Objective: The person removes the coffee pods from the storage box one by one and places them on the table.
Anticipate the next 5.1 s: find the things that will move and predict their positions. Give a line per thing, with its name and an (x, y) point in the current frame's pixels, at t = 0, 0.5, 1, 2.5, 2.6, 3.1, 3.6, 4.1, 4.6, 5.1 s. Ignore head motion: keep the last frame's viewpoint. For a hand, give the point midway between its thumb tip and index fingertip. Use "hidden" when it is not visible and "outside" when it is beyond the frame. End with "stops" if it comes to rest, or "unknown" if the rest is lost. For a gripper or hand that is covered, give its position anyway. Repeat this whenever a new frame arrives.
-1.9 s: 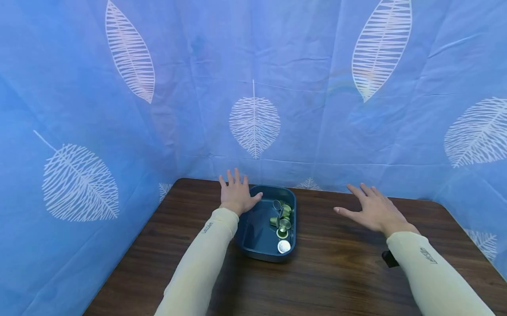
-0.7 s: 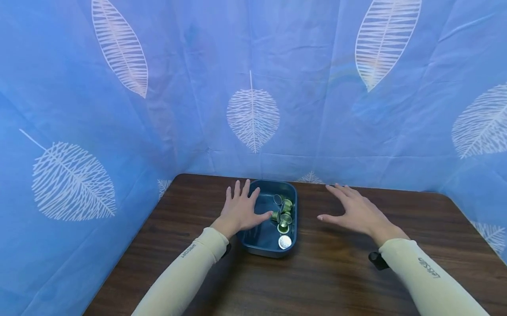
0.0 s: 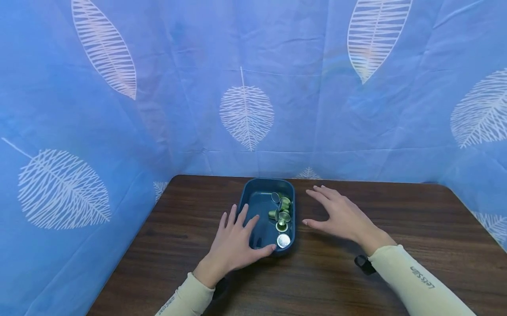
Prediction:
right hand: (312, 206) (303, 218) (288, 225) (282, 230) (282, 232) (282, 237) (281, 239) stops

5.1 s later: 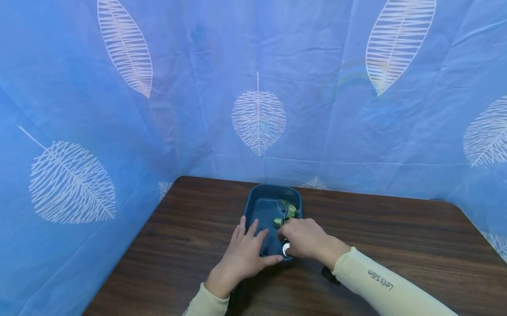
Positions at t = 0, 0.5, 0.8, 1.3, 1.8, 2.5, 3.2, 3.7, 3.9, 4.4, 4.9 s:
green coffee pod with silver foil lid: (286, 249) (286, 249) (286, 249) (286, 250) (286, 250) (285, 250) (286, 250) (285, 245) (286, 245) (287, 238) (301, 227)
right hand: (289, 250) (288, 250) (289, 251) (290, 250) (289, 252) (288, 253) (291, 249) (291, 248) (290, 250) (290, 240) (302, 228)

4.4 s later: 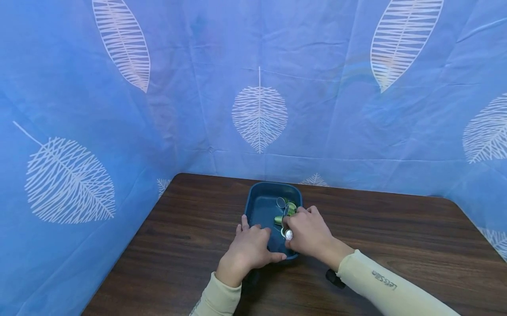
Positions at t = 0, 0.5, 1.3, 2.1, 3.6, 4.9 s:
green coffee pod with silver foil lid: (289, 235) (303, 224) (343, 219) (349, 228) (353, 237) (360, 239)
right hand: (291, 236) (304, 225) (339, 218) (349, 226) (354, 234) (362, 238)

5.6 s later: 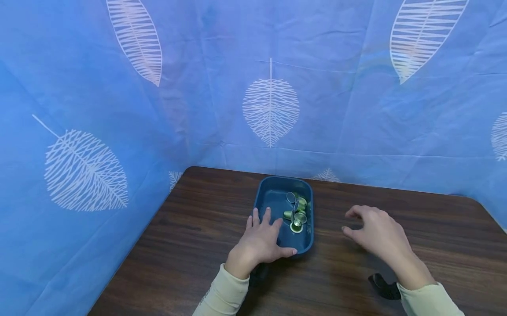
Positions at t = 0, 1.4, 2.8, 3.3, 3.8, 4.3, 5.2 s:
right hand: (349, 225) (311, 224) (301, 229) (299, 225) (299, 226) (299, 226) (304, 210)

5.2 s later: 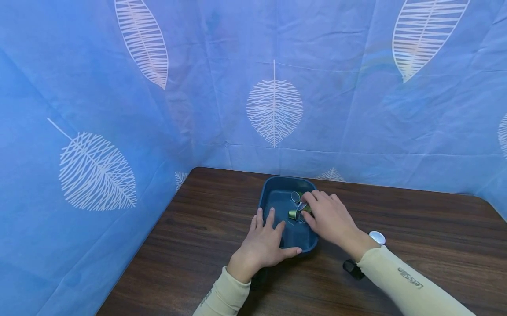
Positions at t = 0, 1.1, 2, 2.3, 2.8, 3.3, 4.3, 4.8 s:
green coffee pod with silver foil lid: hidden (322, 200) (339, 204) (345, 211) (354, 217) (370, 215) (396, 219) (402, 222)
right hand: (308, 209) (327, 203) (345, 207) (350, 214) (358, 220) (374, 219) (399, 222) (408, 225)

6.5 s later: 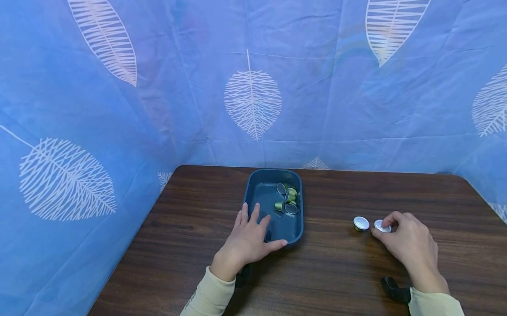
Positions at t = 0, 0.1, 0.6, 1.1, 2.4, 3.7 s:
right hand: (385, 229) (385, 229) (385, 227) (389, 224) (350, 214) (290, 205)

